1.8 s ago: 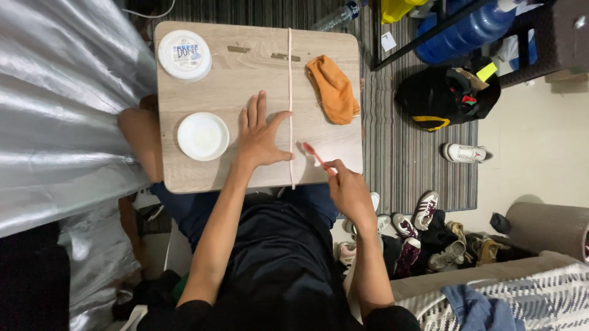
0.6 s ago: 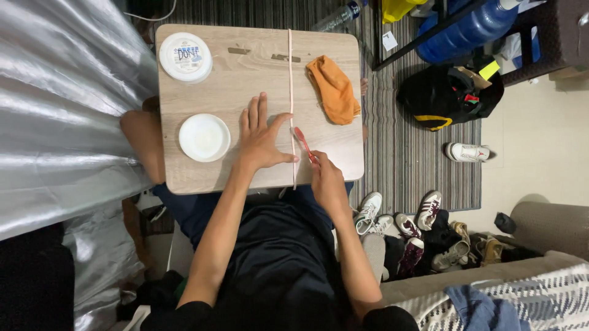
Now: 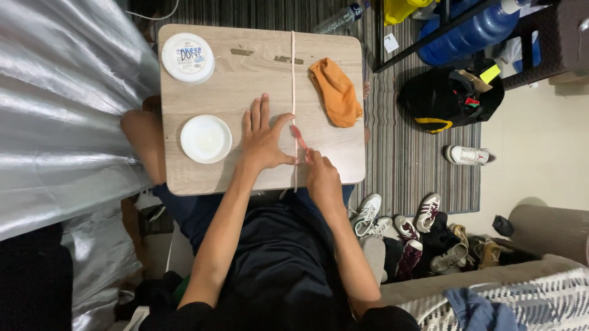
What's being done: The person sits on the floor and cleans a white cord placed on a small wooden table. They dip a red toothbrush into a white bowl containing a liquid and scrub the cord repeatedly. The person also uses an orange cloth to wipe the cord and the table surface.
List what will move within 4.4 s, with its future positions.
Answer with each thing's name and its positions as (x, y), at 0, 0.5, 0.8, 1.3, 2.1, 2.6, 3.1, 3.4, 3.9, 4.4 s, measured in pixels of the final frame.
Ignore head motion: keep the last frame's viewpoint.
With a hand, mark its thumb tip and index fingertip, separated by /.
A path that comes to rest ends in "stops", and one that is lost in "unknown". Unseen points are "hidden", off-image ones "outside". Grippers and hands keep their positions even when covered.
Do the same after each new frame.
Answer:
red toothbrush: (304, 146) (304, 151) (306, 144) (305, 145) (305, 154) (303, 150) (306, 145) (303, 131) stops
left hand: (297, 163)/(292, 116) (297, 163)/(291, 115) (298, 163)/(294, 116) (302, 156)/(296, 112) (299, 163)/(293, 103) stops
right hand: (312, 163)/(309, 155) (311, 166)/(309, 159) (312, 160)/(310, 152) (313, 162)/(310, 154) (314, 172)/(311, 163) (313, 168)/(310, 158) (315, 162)/(311, 155) (309, 146)/(307, 139) stops

